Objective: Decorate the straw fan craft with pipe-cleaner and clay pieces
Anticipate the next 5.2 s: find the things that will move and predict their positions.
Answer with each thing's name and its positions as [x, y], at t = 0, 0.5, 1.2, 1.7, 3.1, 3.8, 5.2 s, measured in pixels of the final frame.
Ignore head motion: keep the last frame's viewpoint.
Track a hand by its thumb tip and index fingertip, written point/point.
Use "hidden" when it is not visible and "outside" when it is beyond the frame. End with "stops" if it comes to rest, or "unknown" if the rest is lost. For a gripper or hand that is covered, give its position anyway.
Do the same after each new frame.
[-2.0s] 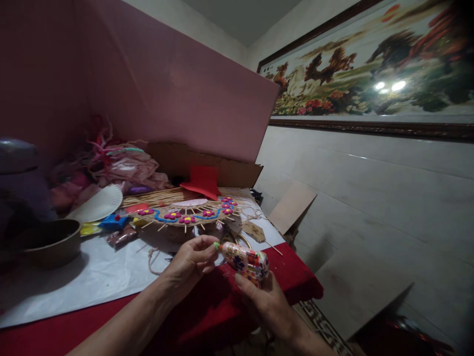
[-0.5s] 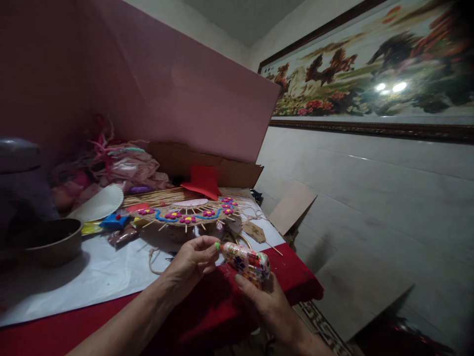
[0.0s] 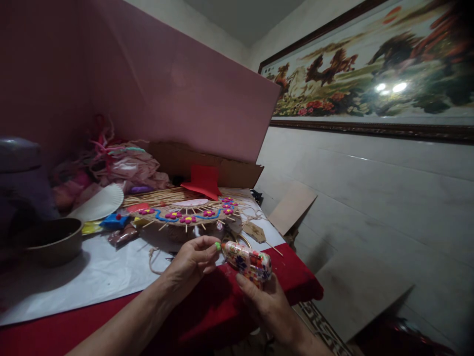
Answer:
floral-patterned hot glue gun: [249, 262] [249, 260] [246, 263] [267, 255] [261, 244] stops
small green clay piece: [218, 246] [218, 247] [216, 245] [216, 245] [121, 222] [130, 221] hidden
left hand: [221, 246]/[219, 246] [222, 248]/[221, 248] [220, 246]/[220, 245] [220, 246]/[218, 246] [120, 224]/[122, 225] [130, 225]/[128, 224] [131, 227]/[129, 225]
right hand: [239, 273]/[231, 260] [239, 272]/[231, 258] [235, 275]/[228, 263] [254, 264]/[249, 252] [146, 236]/[149, 225] [149, 226]/[151, 227] [149, 227]/[151, 229]

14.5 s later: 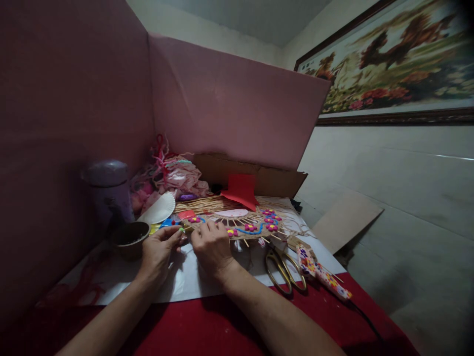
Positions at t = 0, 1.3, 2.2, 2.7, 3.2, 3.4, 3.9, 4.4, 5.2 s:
left hand: [187, 230]/[182, 227] [185, 230]/[181, 223] [182, 226]/[181, 226] [178, 225]/[173, 233] [174, 230]/[171, 234] [171, 233]/[169, 227] [187, 232]/[177, 229] [184, 226]/[180, 227] [185, 232]/[182, 235]
right hand: [196, 231]/[198, 236] [197, 232]/[198, 235] [197, 232]/[198, 233] [193, 229]/[194, 223] [189, 243]/[190, 240] [196, 239]/[195, 242] [193, 239]/[195, 236] [191, 240]/[195, 241] [270, 238]/[269, 241]

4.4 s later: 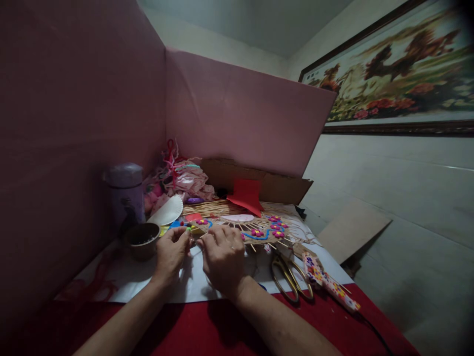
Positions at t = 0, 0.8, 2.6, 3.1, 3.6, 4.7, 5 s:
floral-patterned hot glue gun: [323, 278] [323, 278] [343, 260] [352, 257] [366, 262] [336, 281] [325, 290]
small green clay piece: [189, 229] [196, 230] [276, 269] stops
left hand: [194, 228]/[189, 229] [196, 233]/[194, 237] [279, 268]/[269, 275] [277, 269]/[268, 276] [279, 271]/[270, 278] [278, 270]/[272, 278] [276, 269]/[271, 277]
right hand: [202, 241]/[204, 243] [279, 243]/[278, 246] [340, 270]/[336, 268] [344, 269]/[338, 264] [351, 273]/[350, 272] [321, 294]/[331, 308] [309, 301]/[299, 281]

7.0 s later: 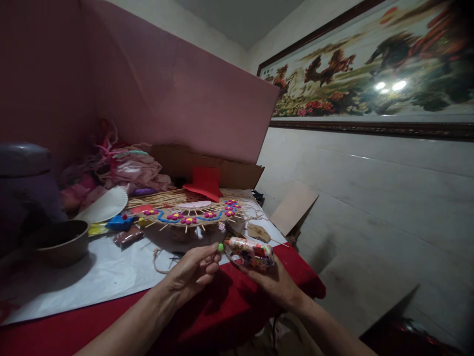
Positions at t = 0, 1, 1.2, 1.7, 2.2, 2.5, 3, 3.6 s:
floral-patterned hot glue gun: [251, 253] [247, 256] [248, 256] [248, 256] [273, 231] [271, 236] [265, 244] [265, 247]
small green clay piece: [221, 247] [220, 247] [220, 247] [221, 248] [220, 248] [221, 248] [207, 246] [121, 227]
left hand: [219, 245]/[218, 254] [219, 246]/[220, 252] [219, 245]/[220, 253] [220, 245]/[219, 255] [220, 246]/[218, 254] [220, 246]/[218, 256] [205, 242]/[205, 254] [129, 224]/[126, 233]
right hand: [241, 268]/[235, 259] [240, 272]/[238, 271] [240, 273]/[237, 269] [240, 269]/[234, 264] [265, 239]/[267, 236] [278, 242]/[273, 237] [272, 242]/[271, 229] [147, 247]/[160, 226]

